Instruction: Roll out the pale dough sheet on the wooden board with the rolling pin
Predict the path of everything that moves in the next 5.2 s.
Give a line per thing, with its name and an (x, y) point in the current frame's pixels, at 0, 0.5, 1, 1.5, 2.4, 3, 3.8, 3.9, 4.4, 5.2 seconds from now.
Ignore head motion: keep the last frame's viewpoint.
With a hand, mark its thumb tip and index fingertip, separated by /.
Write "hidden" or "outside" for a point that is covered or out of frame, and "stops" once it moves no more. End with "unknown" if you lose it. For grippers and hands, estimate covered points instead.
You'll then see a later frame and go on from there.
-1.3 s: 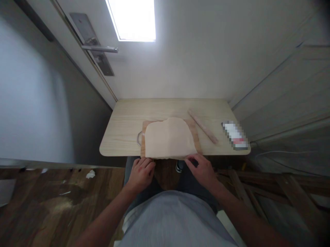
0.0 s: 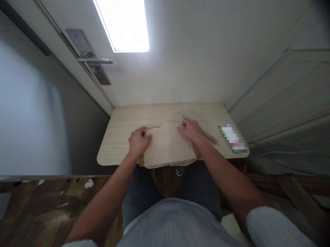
pale dough sheet: (169, 145) (169, 145) (170, 150) (170, 149) (170, 151) (170, 149) (170, 152) (169, 148) (171, 149) (166, 149)
wooden rolling pin: (202, 131) (202, 131) (202, 131) (202, 131) (202, 131) (202, 131) (202, 131) (202, 131) (202, 131) (161, 145)
left hand: (149, 136)/(146, 129) (154, 131)/(151, 132) (154, 141)/(150, 141) (160, 139)/(157, 140) (156, 140)/(154, 141) (155, 136)/(152, 137) (153, 135)/(154, 135) (153, 135)/(153, 135) (149, 139)/(151, 137) (150, 154)/(152, 149)
right hand: (179, 128)/(181, 126) (174, 127)/(176, 126) (186, 138)/(190, 141) (181, 138)/(183, 143) (181, 136)/(182, 141) (180, 130)/(180, 134) (179, 131)/(180, 131) (178, 131)/(179, 130) (183, 127)/(182, 125) (179, 146)/(177, 141)

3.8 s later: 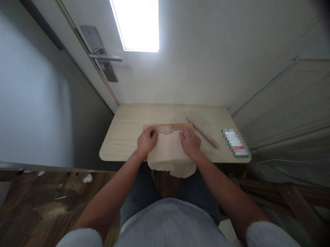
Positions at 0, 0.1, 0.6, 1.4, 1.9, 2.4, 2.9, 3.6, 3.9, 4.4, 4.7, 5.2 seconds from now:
wooden rolling pin: (202, 132) (202, 132) (202, 132) (167, 143) (152, 151) (155, 136) (153, 148) (156, 135) (154, 147) (153, 134) (154, 134) (156, 140)
left hand: (156, 133)/(156, 134) (156, 134)/(155, 134) (151, 138)/(153, 136) (152, 153)/(154, 148) (149, 143)/(150, 135) (150, 130)/(150, 124) (149, 144)/(149, 136) (149, 127)/(149, 122) (150, 142)/(149, 133) (147, 126)/(146, 122) (147, 126)/(146, 123) (155, 138)/(153, 131)
right hand: (182, 132)/(182, 131) (181, 131)/(181, 130) (186, 128)/(185, 126) (181, 147)/(179, 141) (167, 152)/(168, 143) (169, 135)/(171, 127) (170, 151)/(172, 139) (167, 129)/(169, 122) (169, 146)/(171, 135) (164, 127)/(166, 120) (164, 127)/(167, 120) (165, 136)/(170, 128)

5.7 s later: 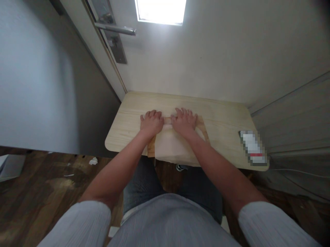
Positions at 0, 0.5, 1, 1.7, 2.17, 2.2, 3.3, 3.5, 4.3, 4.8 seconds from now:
wooden rolling pin: (168, 121) (170, 128) (169, 126) (167, 119) (169, 126) (169, 126) (167, 119) (167, 118) (168, 130) (176, 136)
left hand: (162, 117)/(161, 114) (165, 127)/(162, 121) (164, 122)/(162, 117) (160, 111)/(159, 109) (162, 122)/(161, 117) (163, 123)/(161, 118) (161, 112)/(160, 109) (161, 110)/(160, 110) (163, 125)/(160, 120) (168, 131)/(167, 124)
right hand: (174, 115)/(177, 109) (176, 126)/(179, 119) (175, 122)/(177, 116) (172, 112)/(176, 106) (174, 123)/(177, 117) (174, 125)/(177, 118) (172, 113)/(175, 106) (171, 112)/(175, 104) (172, 130)/(177, 121) (183, 140)/(183, 134)

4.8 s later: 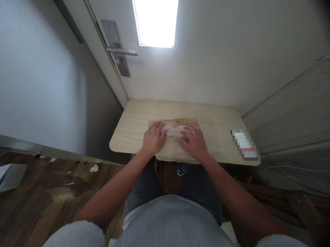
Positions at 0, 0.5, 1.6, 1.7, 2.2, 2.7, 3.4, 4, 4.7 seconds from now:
wooden rolling pin: (173, 135) (179, 133) (176, 121) (176, 121) (177, 121) (179, 132) (178, 127) (177, 121) (176, 118)
left hand: (166, 130)/(165, 125) (170, 125)/(170, 120) (167, 107)/(166, 109) (167, 106)/(166, 108) (168, 108)/(167, 110) (173, 126)/(171, 123) (172, 121)/(171, 117) (171, 117)/(171, 114) (171, 111)/(170, 111)
right hand: (180, 139)/(180, 134) (185, 131)/(189, 124) (182, 113)/(188, 109) (183, 112)/(188, 109) (183, 114)/(188, 111) (185, 127)/(190, 121) (183, 121)/(186, 116) (181, 116)/(184, 111) (179, 110)/(183, 107)

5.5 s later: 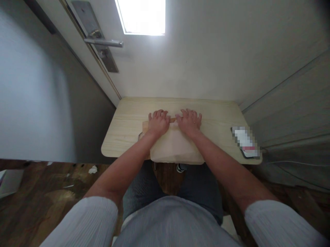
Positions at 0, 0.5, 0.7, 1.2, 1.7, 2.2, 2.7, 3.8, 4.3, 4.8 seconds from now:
wooden rolling pin: (174, 121) (177, 136) (180, 136) (191, 132) (189, 133) (187, 128) (186, 126) (183, 121) (183, 121) (186, 125)
left hand: (168, 116)/(168, 113) (172, 139)/(171, 132) (174, 137)/(174, 131) (184, 129)/(180, 121) (179, 128)/(179, 120) (178, 122)/(178, 116) (177, 118)/(176, 115) (175, 104)/(174, 104) (176, 104)/(175, 104) (179, 113)/(177, 111)
right hand: (179, 115)/(182, 110) (182, 137)/(185, 130) (189, 137)/(189, 131) (201, 127)/(199, 126) (199, 127)/(198, 122) (197, 121)/(196, 116) (196, 118)/(196, 113) (192, 108)/(194, 105) (193, 109)/(195, 106) (195, 115)/(196, 114)

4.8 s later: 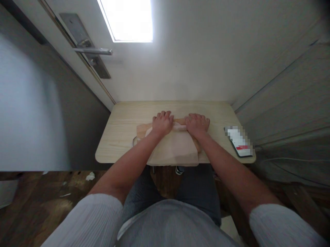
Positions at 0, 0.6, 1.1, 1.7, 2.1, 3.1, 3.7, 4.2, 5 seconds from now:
wooden rolling pin: (180, 127) (183, 139) (169, 140) (167, 129) (165, 123) (167, 129) (170, 142) (168, 135) (166, 127)
left hand: (172, 116)/(171, 114) (177, 143)/(177, 137) (164, 141)/(161, 134) (159, 123)/(159, 118) (157, 117)/(158, 115) (161, 125)/(159, 120) (164, 145)/(160, 133) (160, 131)/(160, 123) (160, 119)/(158, 119)
right hand: (188, 117)/(190, 116) (192, 138)/(192, 133) (175, 134)/(177, 127) (171, 121)/(173, 114) (168, 117)/(171, 110) (173, 124)/(175, 118) (176, 141)/(180, 131) (175, 126)/(176, 120) (168, 116)/(175, 110)

